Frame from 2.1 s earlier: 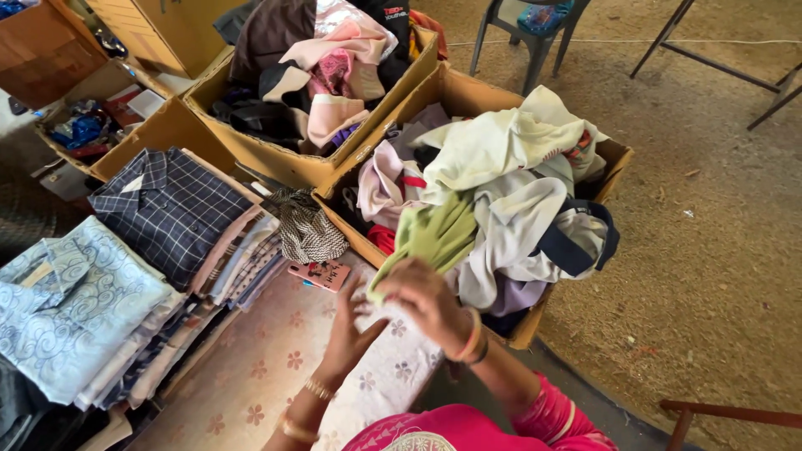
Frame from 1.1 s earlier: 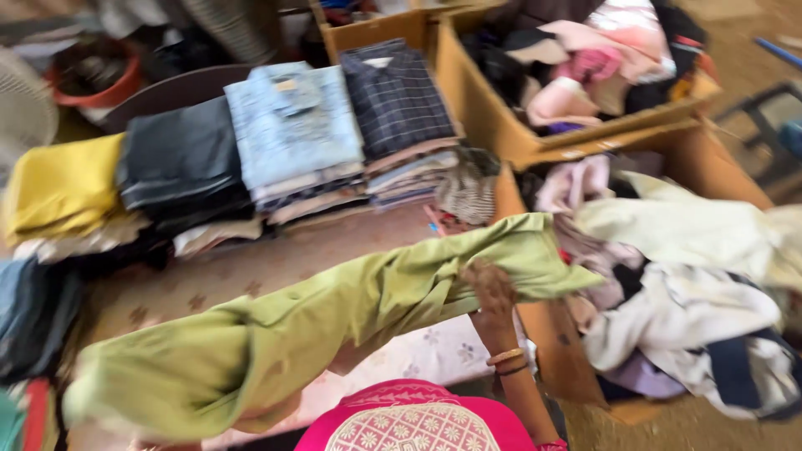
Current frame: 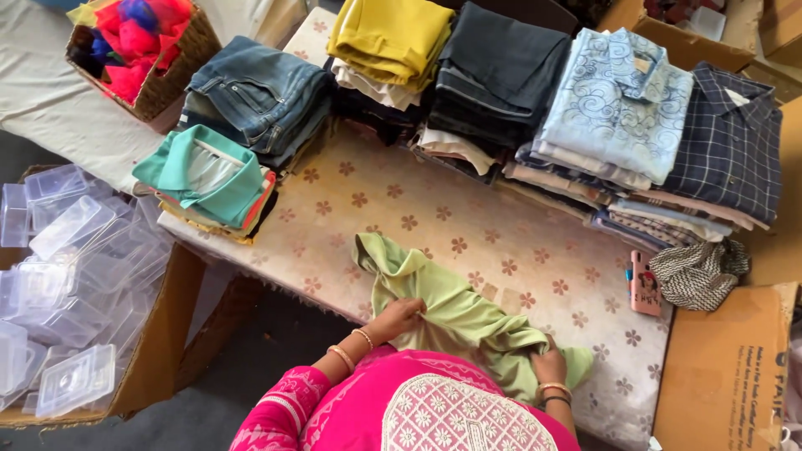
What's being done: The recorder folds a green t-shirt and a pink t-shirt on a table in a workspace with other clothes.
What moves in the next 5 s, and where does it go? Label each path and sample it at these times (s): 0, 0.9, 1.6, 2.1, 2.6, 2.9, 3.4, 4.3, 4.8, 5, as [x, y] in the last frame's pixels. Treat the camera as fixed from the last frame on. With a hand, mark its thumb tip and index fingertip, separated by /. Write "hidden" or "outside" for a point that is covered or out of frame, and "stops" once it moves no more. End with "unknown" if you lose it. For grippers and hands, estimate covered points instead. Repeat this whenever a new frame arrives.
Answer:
light green t-shirt with black lettering: [461, 316] [455, 315] [441, 251] [441, 243] [473, 258] [453, 294] [460, 290] [453, 313] [478, 268] [474, 272]
left hand: [419, 318]/[422, 313] [396, 282]/[399, 272] [366, 261]/[347, 240] [384, 249]/[385, 250] [333, 207]/[341, 195] [325, 292]/[317, 295] [411, 219]/[408, 188] [406, 247]/[401, 243] [424, 142]/[419, 140] [406, 180]/[398, 164]
right hand: [527, 344]/[536, 334] [547, 342]/[550, 331] [533, 320]/[557, 311] [544, 295]/[557, 295] [676, 355]/[671, 347] [579, 390]/[569, 396] [523, 317]/[538, 305] [555, 332]/[562, 323] [602, 268]/[603, 265] [591, 264]/[613, 254]

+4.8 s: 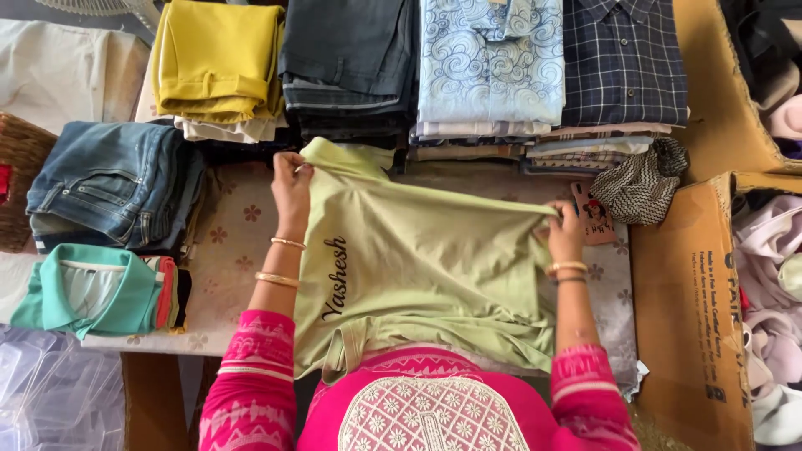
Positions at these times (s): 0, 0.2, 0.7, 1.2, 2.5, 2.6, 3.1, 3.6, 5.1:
light green t-shirt with black lettering: [424, 263] [423, 265] [423, 265] [405, 264] [411, 265] [414, 267] [426, 263] [406, 248] [406, 260]
left hand: [307, 165]/[301, 164] [313, 207]/[297, 193] [306, 277]/[279, 263] [270, 269]/[255, 256] [266, 265]/[240, 259] [275, 240]/[256, 233] [298, 203]/[288, 198] [332, 211]/[307, 193] [290, 313]/[280, 310]
right hand: [544, 213]/[545, 209] [532, 213]/[551, 193] [542, 286]/[567, 275] [531, 283]/[542, 278] [540, 280]/[565, 260] [530, 267]/[557, 240] [537, 229]/[538, 220] [510, 206]/[525, 192] [518, 327]/[539, 305]

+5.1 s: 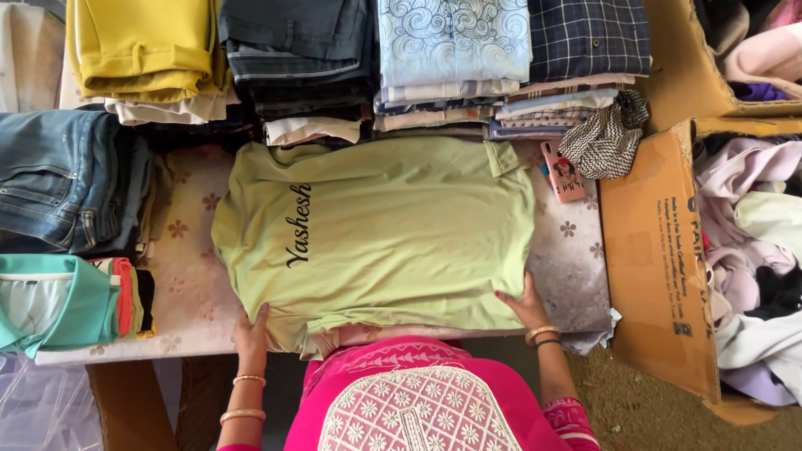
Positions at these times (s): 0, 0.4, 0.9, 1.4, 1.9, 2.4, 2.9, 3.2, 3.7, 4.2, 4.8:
light green t-shirt with black lettering: [382, 238] [382, 242] [389, 244] [380, 210] [381, 205] [389, 205] [386, 205] [385, 205] [384, 217] [387, 221] [386, 228]
left hand: [267, 306]/[256, 304] [273, 325]/[256, 324] [272, 349]/[266, 335] [233, 248]/[220, 241] [269, 244]/[249, 230] [242, 247]/[226, 241] [246, 264]/[234, 263] [248, 266]/[240, 264] [221, 287]/[212, 283] [236, 292]/[223, 285] [337, 288]/[320, 268]
right hand: [499, 290]/[518, 267] [518, 303]/[544, 282] [545, 314]/[560, 298] [547, 227]/[551, 219] [519, 218]/[530, 211] [534, 214]/[541, 207] [530, 242]/[534, 238] [539, 235]/[536, 230] [540, 251]/[547, 241] [542, 272]/[546, 257] [460, 268]/[458, 254]

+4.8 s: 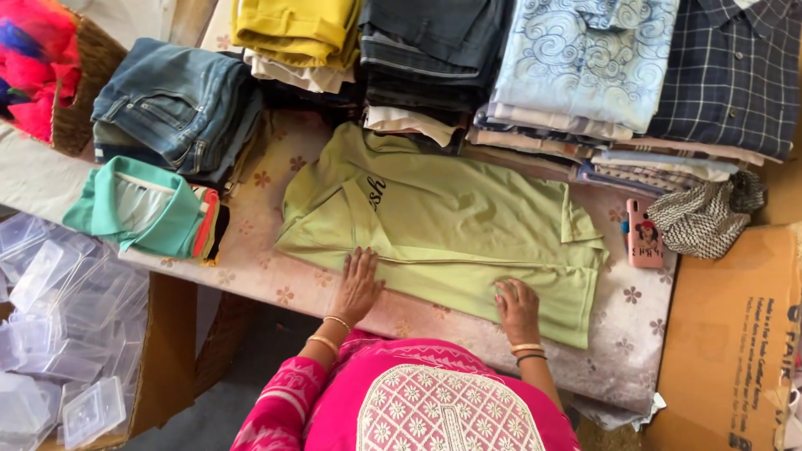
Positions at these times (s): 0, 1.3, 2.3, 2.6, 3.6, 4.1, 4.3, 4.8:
left hand: [378, 278]/[369, 254] [333, 256]/[307, 228] [331, 259]/[309, 230] [332, 257]/[309, 229] [327, 210]/[324, 203] [282, 197]/[279, 195] [280, 192]/[290, 195] [300, 184]/[302, 173]
right hand: [502, 297]/[505, 283] [521, 285]/[533, 268] [519, 288]/[532, 270] [518, 288]/[532, 270] [452, 262]/[452, 251] [409, 256]/[407, 241] stops

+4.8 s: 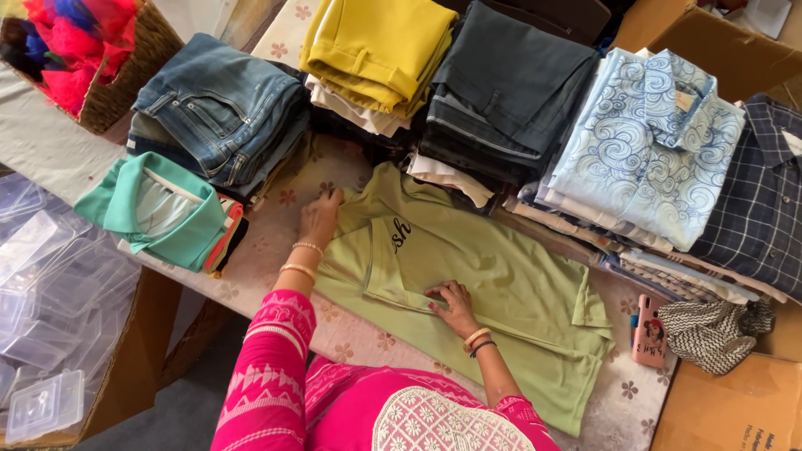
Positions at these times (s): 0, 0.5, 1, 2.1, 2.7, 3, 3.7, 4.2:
left hand: [335, 210]/[338, 199] [316, 231]/[302, 217] [309, 236]/[306, 232] [330, 301]/[328, 303] [328, 222]/[332, 219] [333, 237]/[330, 237] [342, 239]/[341, 233] [338, 206]/[333, 201]
right hand: [429, 307]/[428, 294] [430, 307]/[428, 295] [429, 307]/[428, 295] [427, 313]/[419, 311] [426, 307]/[421, 303] stops

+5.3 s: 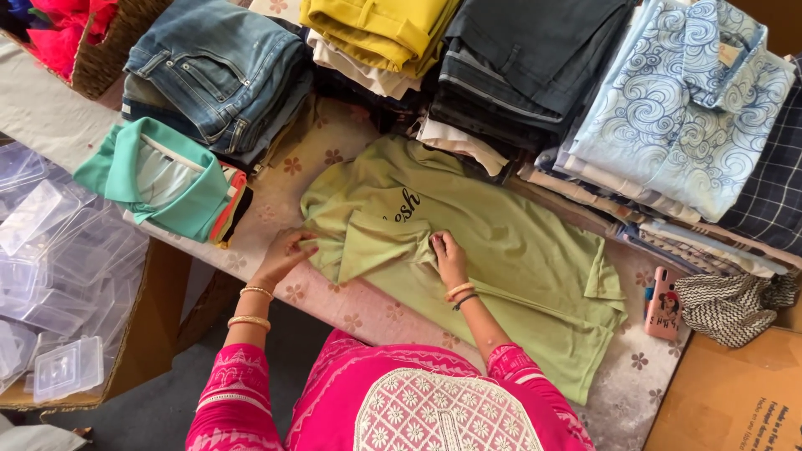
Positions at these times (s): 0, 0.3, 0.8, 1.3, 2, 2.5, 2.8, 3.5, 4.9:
left hand: [319, 252]/[317, 239] [309, 268]/[319, 245] [306, 240]/[303, 236] [305, 239]/[303, 234] [301, 240]/[303, 236] [301, 240]/[302, 235] [302, 240]/[301, 234] [298, 242]/[299, 236] [325, 233]/[305, 229]
right hand: [432, 238]/[432, 239] [406, 243]/[416, 218] [424, 238]/[426, 214] [433, 254]/[418, 243] [403, 268]/[403, 255] [432, 263]/[435, 255] [424, 246]/[428, 230] [414, 275]/[417, 244] [582, 350]/[593, 359]

